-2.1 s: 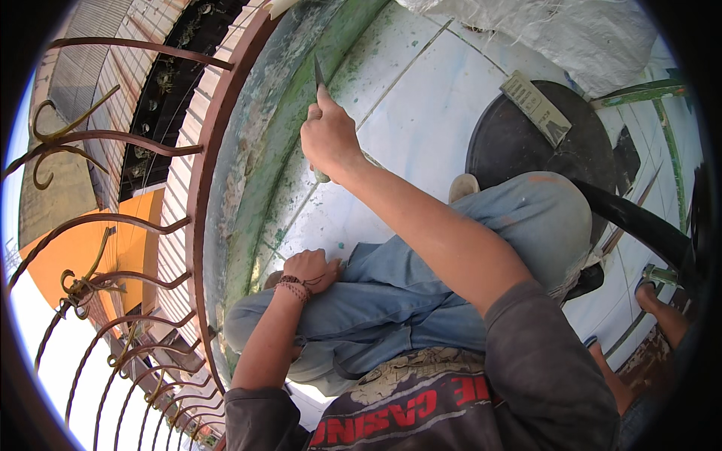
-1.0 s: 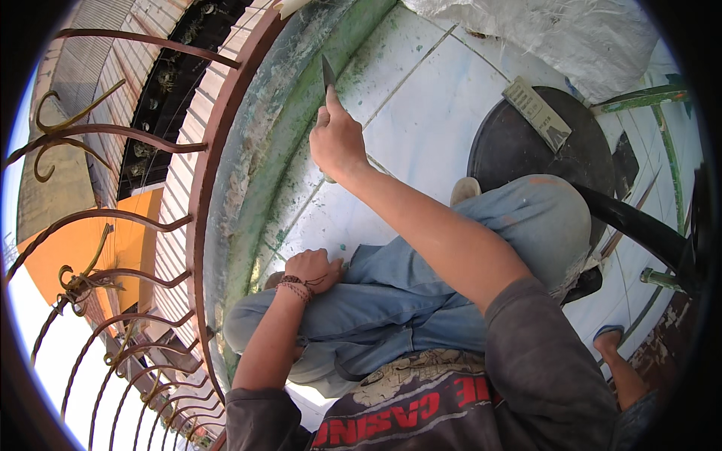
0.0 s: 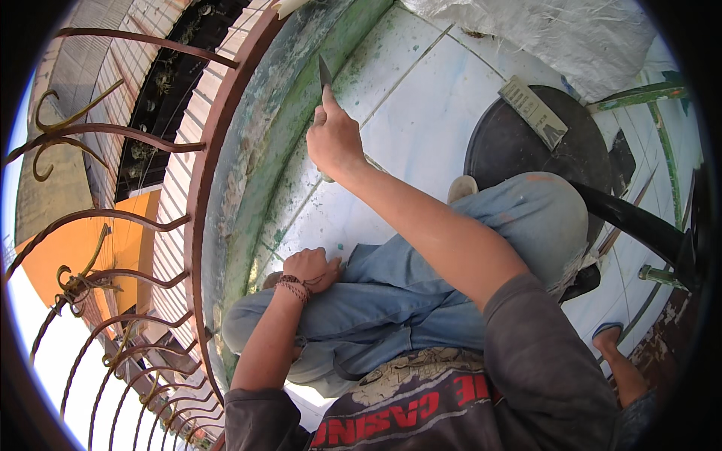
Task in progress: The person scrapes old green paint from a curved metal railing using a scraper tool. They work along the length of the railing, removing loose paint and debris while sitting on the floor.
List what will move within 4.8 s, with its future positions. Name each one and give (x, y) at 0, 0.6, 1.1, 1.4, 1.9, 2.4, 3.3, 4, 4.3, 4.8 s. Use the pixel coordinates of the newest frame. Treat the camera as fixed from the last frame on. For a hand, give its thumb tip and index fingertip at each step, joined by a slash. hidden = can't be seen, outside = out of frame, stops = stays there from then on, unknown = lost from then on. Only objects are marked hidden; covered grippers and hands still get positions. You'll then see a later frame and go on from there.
metal paint scraper with pale green handle: (326, 116) (321, 123) (320, 122) (317, 127) (316, 128) (318, 128) (320, 122) (328, 106) (317, 122) (319, 122)
right hand: (317, 115)/(326, 93) (312, 126)/(325, 97) (310, 127)/(323, 97) (311, 128)/(321, 103) (311, 121)/(320, 94) (313, 122)/(323, 94) (312, 123)/(323, 97) (314, 115)/(325, 93) stops

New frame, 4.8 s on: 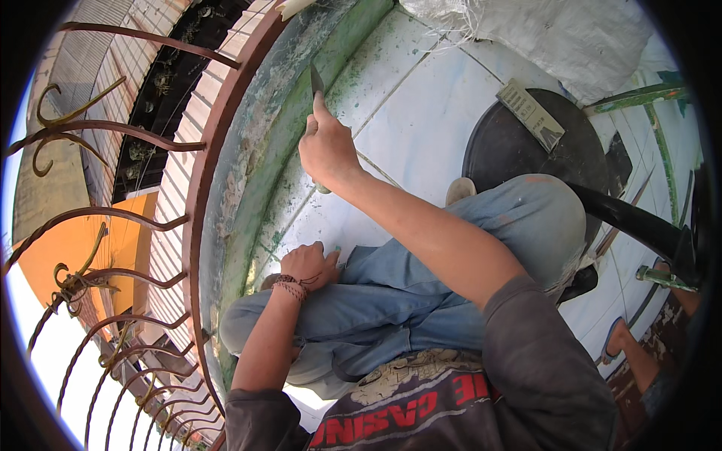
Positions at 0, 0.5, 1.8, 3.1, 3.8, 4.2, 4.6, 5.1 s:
metal paint scraper with pale green handle: (318, 123) (321, 121) (318, 126) (323, 116) (320, 120) (330, 107) (321, 120) (324, 116)

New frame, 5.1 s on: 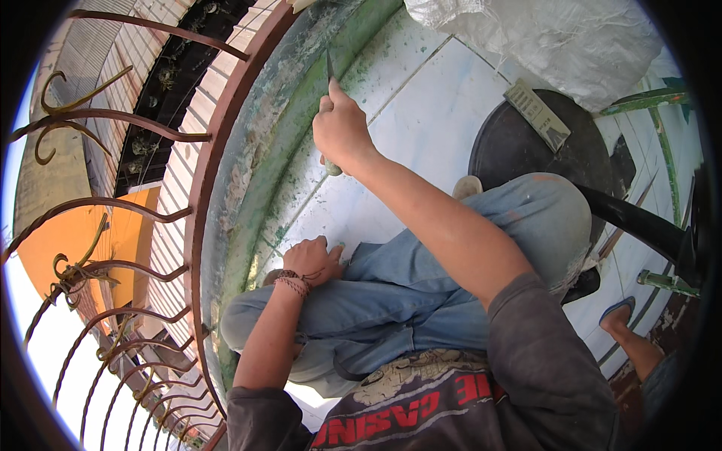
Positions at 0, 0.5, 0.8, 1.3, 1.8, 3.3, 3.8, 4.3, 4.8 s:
metal paint scraper with pale green handle: (332, 110) (332, 109) (335, 102) (331, 109) (330, 109) (328, 108) (332, 103) (337, 97) (341, 94)
left hand: (340, 247)/(320, 253) (341, 247)/(320, 252) (340, 247)/(320, 252) (340, 247)/(320, 251) (341, 247)/(321, 252) (218, 159)/(193, 166) stops
right hand: (323, 108)/(336, 85) (322, 107)/(335, 84) (321, 109)/(337, 82) (319, 113)/(333, 85) (322, 109)/(334, 86) (324, 93)/(325, 83) (329, 89)/(332, 78) (332, 82)/(337, 70) (335, 81)/(340, 71)

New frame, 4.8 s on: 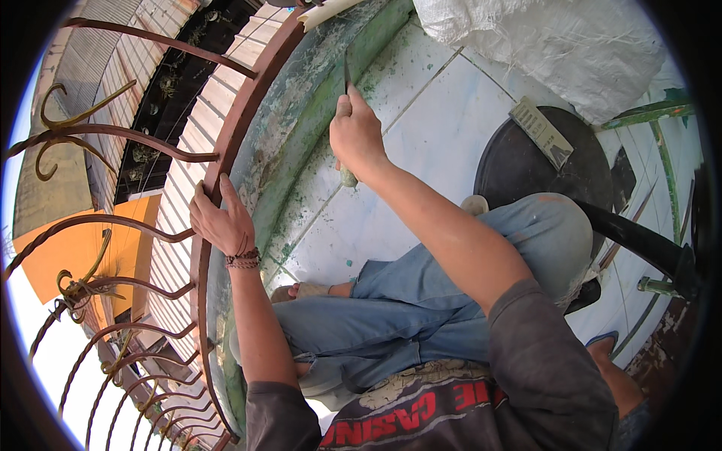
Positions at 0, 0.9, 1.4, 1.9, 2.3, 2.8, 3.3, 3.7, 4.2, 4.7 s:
metal paint scraper with pale green handle: (347, 115) (342, 121) (345, 120) (343, 123) (337, 126) (340, 122) (338, 127) (346, 120) (348, 115) (339, 123)
right hand: (342, 103)/(346, 90) (334, 109)/(338, 97) (336, 110)/(341, 100) (336, 106)/(335, 100) (336, 108)/(332, 104) (337, 106)/(338, 98) (334, 118)/(339, 101) (335, 118)/(342, 100) (340, 108)/(339, 99) (333, 115)/(336, 103)

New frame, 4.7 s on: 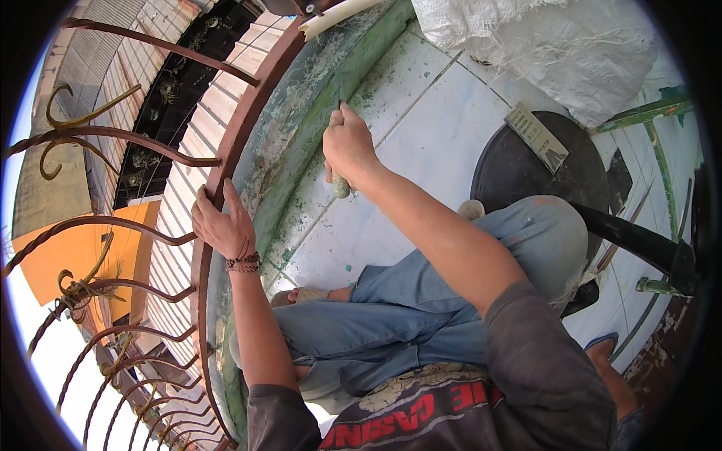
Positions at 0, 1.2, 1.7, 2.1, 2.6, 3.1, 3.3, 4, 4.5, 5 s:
metal paint scraper with pale green handle: (340, 129) (350, 121) (352, 118) (345, 125) (345, 126) (346, 127) (336, 139) (350, 121) (350, 121) (345, 128)
left hand: (228, 181)/(201, 185) (228, 183)/(200, 187) (229, 181)/(201, 185) (229, 181)/(201, 186) (231, 180)/(201, 185) (233, 181)/(201, 186) (234, 181)/(202, 185) (234, 181)/(202, 185) (234, 181)/(201, 185) (252, 182)/(200, 182)
right hand: (334, 120)/(337, 109) (331, 123)/(338, 112) (341, 115)/(342, 107) (335, 121)/(336, 109) (342, 112)/(333, 112) (345, 107)/(341, 109) (337, 115)/(333, 113) (344, 98)/(341, 93) (343, 104)/(342, 98) (341, 106)/(343, 97)

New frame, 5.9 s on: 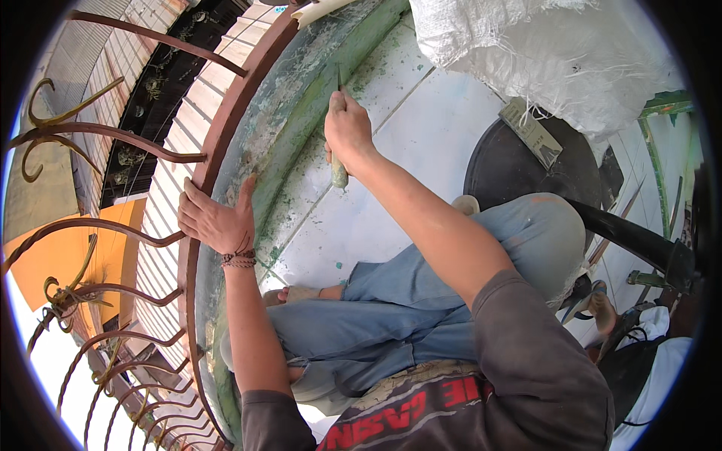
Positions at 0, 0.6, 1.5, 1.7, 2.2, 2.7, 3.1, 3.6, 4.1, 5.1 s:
metal paint scraper with pale green handle: (338, 120) (337, 119) (337, 114) (327, 123) (329, 121) (332, 123) (325, 131) (309, 144) (312, 141) (319, 136)
right hand: (334, 97)/(332, 91) (334, 94)/(325, 97) (335, 89)/(333, 84) (326, 100)/(325, 92) (327, 93)/(327, 86) (327, 98)/(327, 96) (320, 102)/(309, 112) (312, 115)/(306, 114) (313, 114)/(297, 129) (320, 107)/(331, 91)

